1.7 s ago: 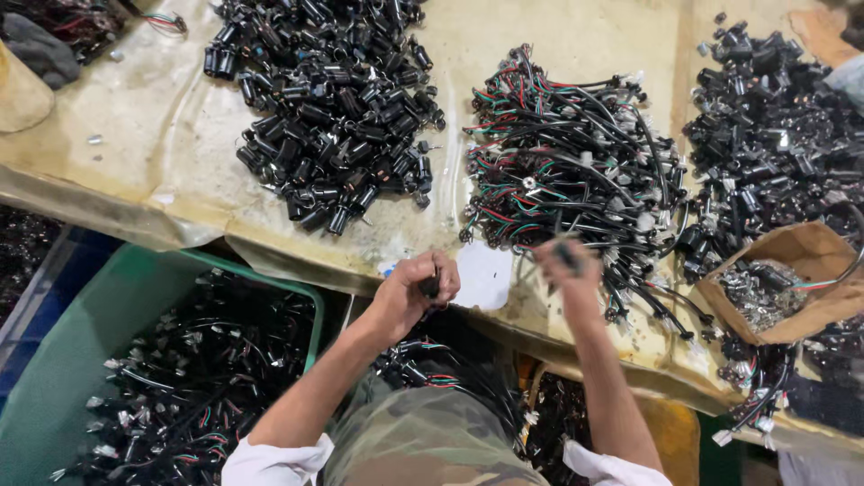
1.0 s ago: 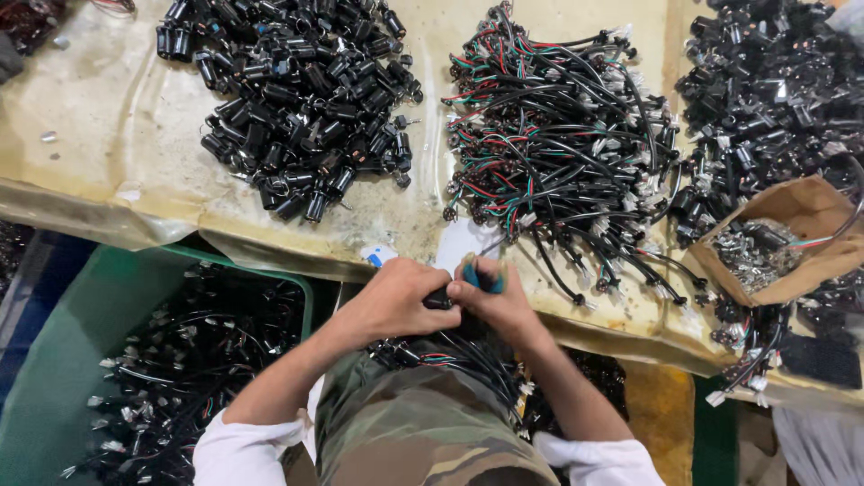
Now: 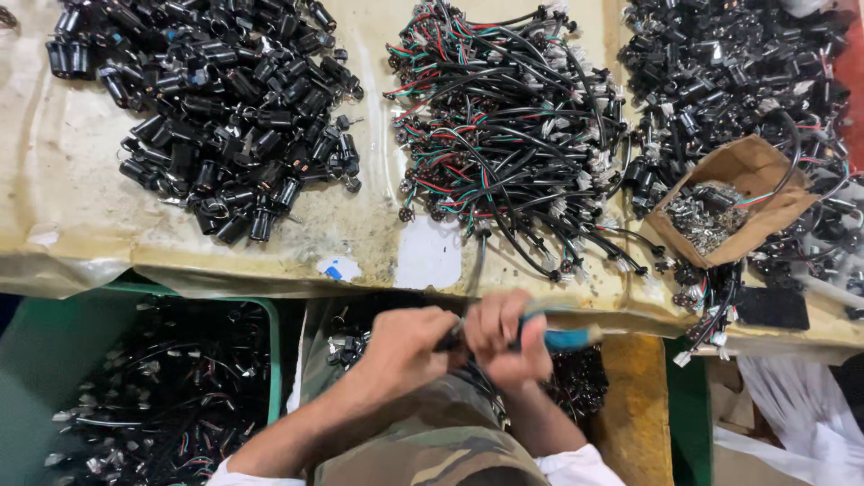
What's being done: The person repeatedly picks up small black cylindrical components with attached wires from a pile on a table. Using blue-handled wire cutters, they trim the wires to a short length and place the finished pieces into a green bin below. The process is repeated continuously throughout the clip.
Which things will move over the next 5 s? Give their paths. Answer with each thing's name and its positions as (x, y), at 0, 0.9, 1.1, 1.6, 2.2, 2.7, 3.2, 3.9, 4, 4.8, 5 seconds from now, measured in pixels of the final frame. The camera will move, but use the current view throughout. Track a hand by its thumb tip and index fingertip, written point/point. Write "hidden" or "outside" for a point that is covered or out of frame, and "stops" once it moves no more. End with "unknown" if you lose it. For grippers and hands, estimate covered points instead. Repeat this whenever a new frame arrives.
blue-handled pliers: (551, 332) (449, 219) (508, 180) (419, 265) (439, 260) (467, 329) (543, 343) (461, 140) (424, 130) (422, 261) (414, 259)
black cylindrical switch body: hidden hidden hidden (395, 192) (401, 274) (422, 336) (440, 373) hidden hidden hidden hidden
black cable with colored wires: hidden hidden hidden (465, 210) (472, 204) (443, 240) (436, 283) (435, 373) (434, 360) hidden hidden
left hand: (463, 355)/(452, 337) (352, 151)/(318, 108) (374, 173)/(349, 147) (402, 203)/(394, 173) (440, 285)/(410, 257) (443, 360)/(440, 340) (454, 385)/(447, 367) (387, 380)/(403, 355) (381, 389)/(390, 364) (375, 180)/(365, 161) (359, 178)/(365, 162)
right hand: (543, 330)/(513, 337) (462, 221)/(460, 205) (484, 174)/(488, 172) (414, 265)/(430, 254) (436, 269)/(443, 247) (447, 347)/(448, 324) (544, 361)/(510, 355) (438, 159)/(452, 132) (434, 136)/(434, 117) (432, 276)/(424, 249) (428, 276)/(422, 250)

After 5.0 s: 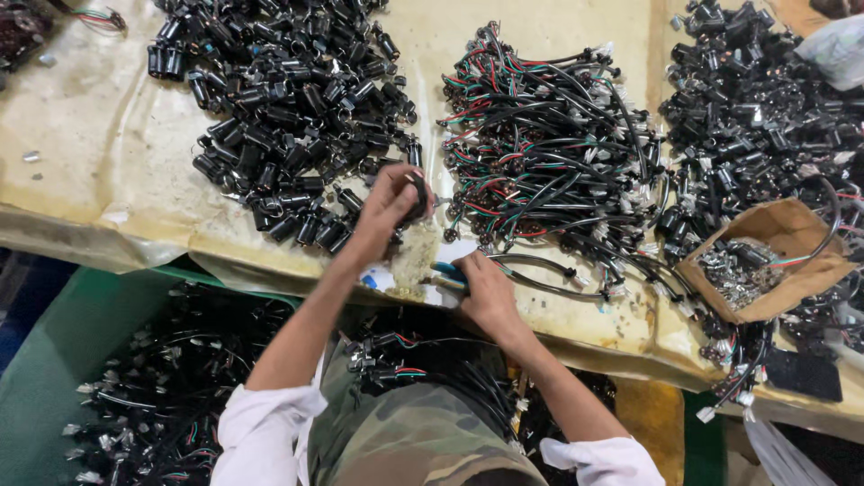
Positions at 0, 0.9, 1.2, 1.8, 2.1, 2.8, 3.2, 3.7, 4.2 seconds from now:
blue-handled pliers: (448, 275) (494, 330) (492, 332) (569, 352) (486, 264) (467, 274) (474, 283) (510, 316) (499, 354)
black cylindrical switch body: (414, 197) (449, 340) (445, 343) (470, 394) hidden hidden hidden hidden hidden
black cable with colored wires: (529, 261) (446, 261) (447, 264) (464, 313) (460, 381) hidden hidden hidden hidden
black cylindrical switch body: hidden hidden hidden hidden hidden (419, 188) (455, 289) (440, 341) (458, 366)
black cable with colored wires: (547, 288) (547, 288) (547, 288) (547, 288) (547, 288) (553, 270) (560, 256) (597, 276) (540, 276)
left hand: (414, 190)/(420, 177) (468, 370)/(463, 348) (462, 360)/(461, 336) (474, 410)/(473, 388) (416, 377)/(433, 352) (424, 200)/(416, 175) (446, 265)/(477, 276) (447, 332)/(455, 342) (473, 384)/(471, 368)
right hand: (459, 293)/(457, 268) (470, 355)/(480, 335) (461, 333)/(480, 325) (562, 366)/(537, 369) (492, 261)/(498, 252) (473, 289)/(476, 262) (466, 290)/(464, 271) (485, 311)/(498, 307) (473, 375)/(482, 351)

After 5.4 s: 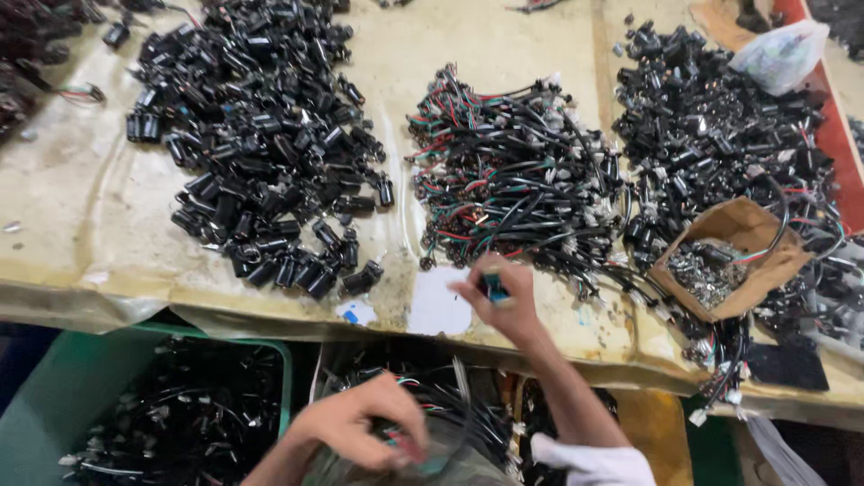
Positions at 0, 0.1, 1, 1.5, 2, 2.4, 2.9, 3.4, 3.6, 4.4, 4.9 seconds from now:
blue-handled pliers: (494, 288) (454, 247) (438, 310) (431, 303) (487, 282) (461, 374) (442, 364) (498, 371) (520, 351) (468, 263) (432, 310)
black cylindrical switch body: (360, 281) (360, 281) (365, 269) (402, 279) (410, 332) (424, 394) (408, 386) (436, 425) (449, 434) hidden hidden
black cable with colored wires: hidden hidden hidden (474, 268) (472, 260) (442, 298) (422, 300) (444, 317) (455, 327) (439, 402) hidden
left hand: (408, 448)/(420, 437) (411, 432)/(427, 416) (371, 293)/(360, 267) (410, 289)/(398, 264) (436, 350)/(424, 322) (443, 403)/(441, 387) (431, 405)/(429, 388) (448, 435)/(440, 420) (460, 451)/(455, 428) (399, 422)/(414, 384) (340, 283)/(328, 264)
right hand: (454, 283)/(474, 279) (447, 247)/(450, 234) (442, 300)/(440, 292) (442, 315)/(433, 292) (463, 283)/(467, 274) (441, 394)/(445, 373) (422, 388)/(431, 366) (542, 384)/(479, 386) (559, 339)/(508, 376) (461, 260)/(474, 250) (426, 316)/(437, 304)

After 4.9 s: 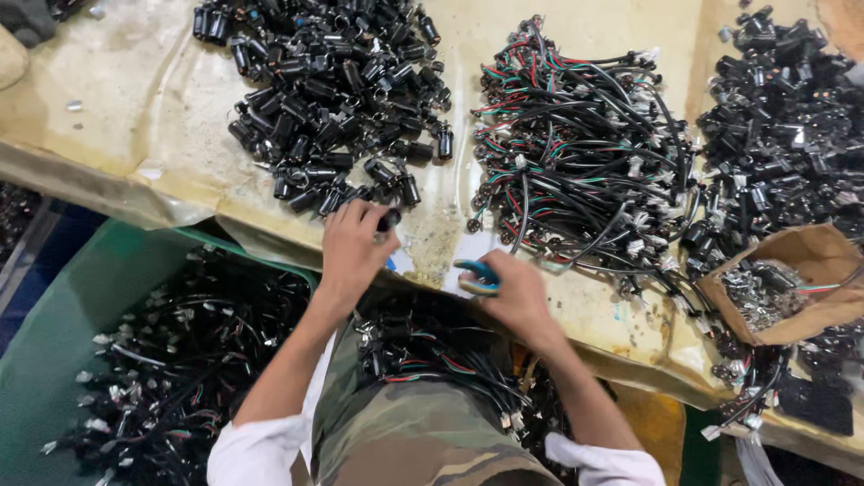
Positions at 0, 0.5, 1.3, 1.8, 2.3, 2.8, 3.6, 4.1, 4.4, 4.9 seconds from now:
blue-handled pliers: (477, 278) (471, 276) (463, 272) (460, 275) (565, 321) (492, 312) (513, 235) (475, 273) (473, 286) (469, 282)
black cylindrical switch body: (387, 219) (553, 299) hidden hidden hidden hidden hidden hidden hidden hidden
black cylindrical switch body: hidden hidden (392, 173) (422, 214) (452, 274) (446, 319) (418, 377) hidden hidden hidden
black cable with colored wires: (522, 213) (535, 207) (528, 210) (519, 208) (547, 245) (463, 251) (477, 398) hidden hidden hidden
black cylindrical switch body: hidden hidden hidden hidden hidden hidden hidden hidden (430, 188) (447, 262)
black cable with colored wires: hidden hidden hidden hidden hidden hidden hidden (540, 252) (542, 259) (517, 237)
left hand: (393, 232)/(386, 210) (545, 324)/(554, 307) (389, 186)/(396, 162) (404, 193)/(430, 202) (466, 298)/(473, 274) (461, 337)/(462, 317) (423, 396)/(444, 382) (418, 219)/(396, 193) (430, 206)/(419, 180) (428, 248)/(458, 264)
right hand: (470, 284)/(482, 274) (469, 289)/(471, 255) (468, 285)/(466, 258) (460, 278)/(472, 266) (516, 306)/(534, 300) (458, 315)/(478, 309) (490, 239)/(499, 232) (479, 284)/(486, 268) (481, 303)/(483, 273) (465, 286)/(471, 266)

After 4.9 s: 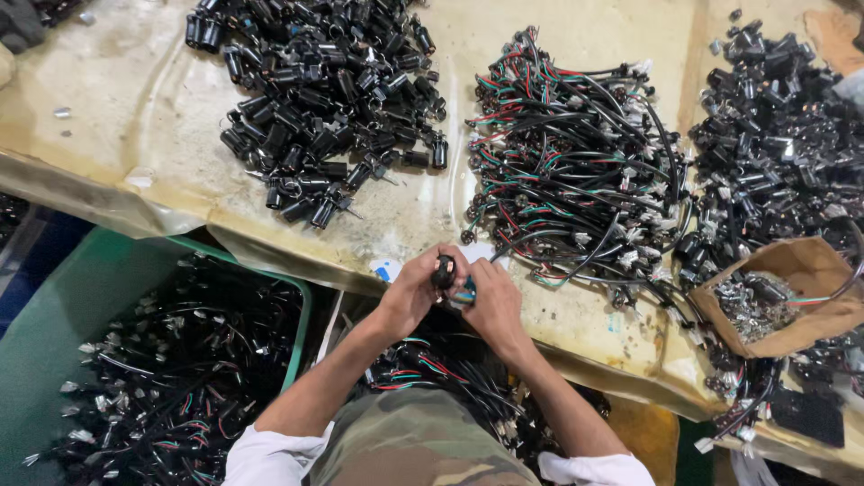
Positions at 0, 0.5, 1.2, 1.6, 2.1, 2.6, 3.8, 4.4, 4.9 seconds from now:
blue-handled pliers: (466, 290) (602, 365) (571, 377) (587, 396) (532, 256) (663, 279) (513, 317) (496, 334) (510, 349)
black cylindrical switch body: (444, 271) (466, 316) (473, 404) (477, 413) hidden hidden hidden hidden hidden
black cable with colored wires: (513, 246) (576, 262) (480, 309) (494, 320) (487, 397) hidden hidden hidden hidden
black cylindrical switch body: (439, 154) (439, 154) (439, 154) (439, 154) (439, 154) (439, 154) (451, 278) (451, 338) (460, 352)
black cable with colored wires: hidden hidden hidden hidden hidden hidden (557, 263) (474, 273) (472, 285)
left hand: (425, 257)/(456, 273) (478, 338)/(488, 320) (486, 421)/(473, 402) (489, 432)/(474, 410) (434, 398)/(462, 375) (468, 227)/(460, 221) (457, 267)/(468, 275) (465, 360)/(462, 346) (477, 364)/(474, 347)
right hand: (462, 295)/(468, 275) (529, 346)/(542, 334) (601, 411)/(542, 403) (601, 416)/(550, 417) (513, 257)/(527, 253) (608, 253)/(607, 258) (491, 320)/(499, 313) (464, 339)/(481, 331) (474, 356)/(489, 343)

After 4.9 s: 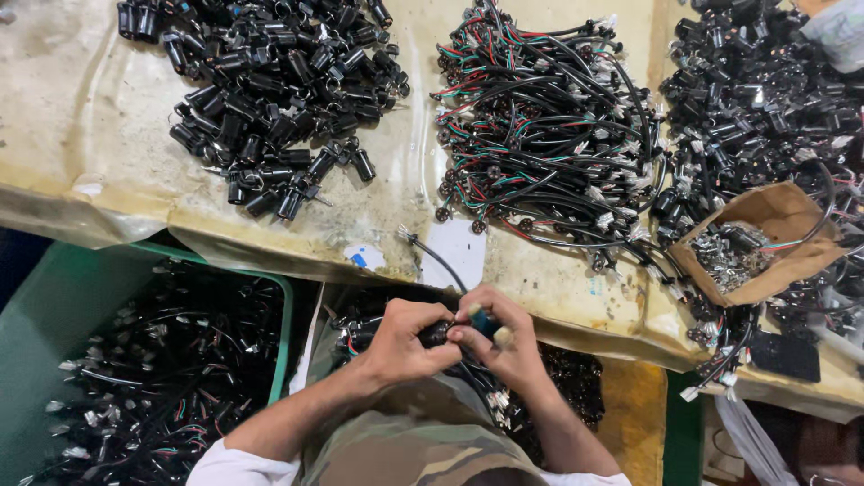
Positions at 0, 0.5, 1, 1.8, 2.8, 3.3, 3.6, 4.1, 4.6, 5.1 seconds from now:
blue-handled pliers: (486, 324) (466, 305) (528, 344) (496, 234) (499, 324) (583, 345) (544, 323) (495, 167) (515, 238) (438, 261)
black cylindrical switch body: (435, 333) (420, 319) (446, 381) hidden hidden hidden hidden hidden hidden hidden
black cable with colored wires: (441, 263) (418, 251) (444, 285) hidden hidden hidden hidden hidden hidden hidden
black cylindrical switch body: (363, 165) (363, 165) (363, 165) (363, 165) (438, 330) (446, 358) (458, 375) hidden hidden hidden
black cable with colored wires: hidden hidden hidden (518, 194) (477, 214) (496, 293) (481, 287) (456, 363) hidden hidden
black cable with colored wires: hidden hidden hidden hidden hidden hidden hidden hidden (504, 192) (485, 193)
left hand: (454, 343)/(449, 326) (436, 333)/(425, 317) (468, 393)/(459, 379) (366, 217)/(381, 197) (452, 349)/(455, 332) (460, 366)/(463, 345) (473, 390)/(464, 372) (397, 359)/(431, 341) (320, 163)/(298, 148) (371, 207)/(411, 219)
right hand: (450, 336)/(464, 321) (435, 308)/(443, 305) (523, 355)/(493, 362) (465, 236)/(469, 223) (468, 340)/(476, 323) (600, 369)/(549, 343) (555, 321)/(516, 343) (482, 180)/(501, 169) (493, 226)/(494, 221) (444, 277)/(443, 252)

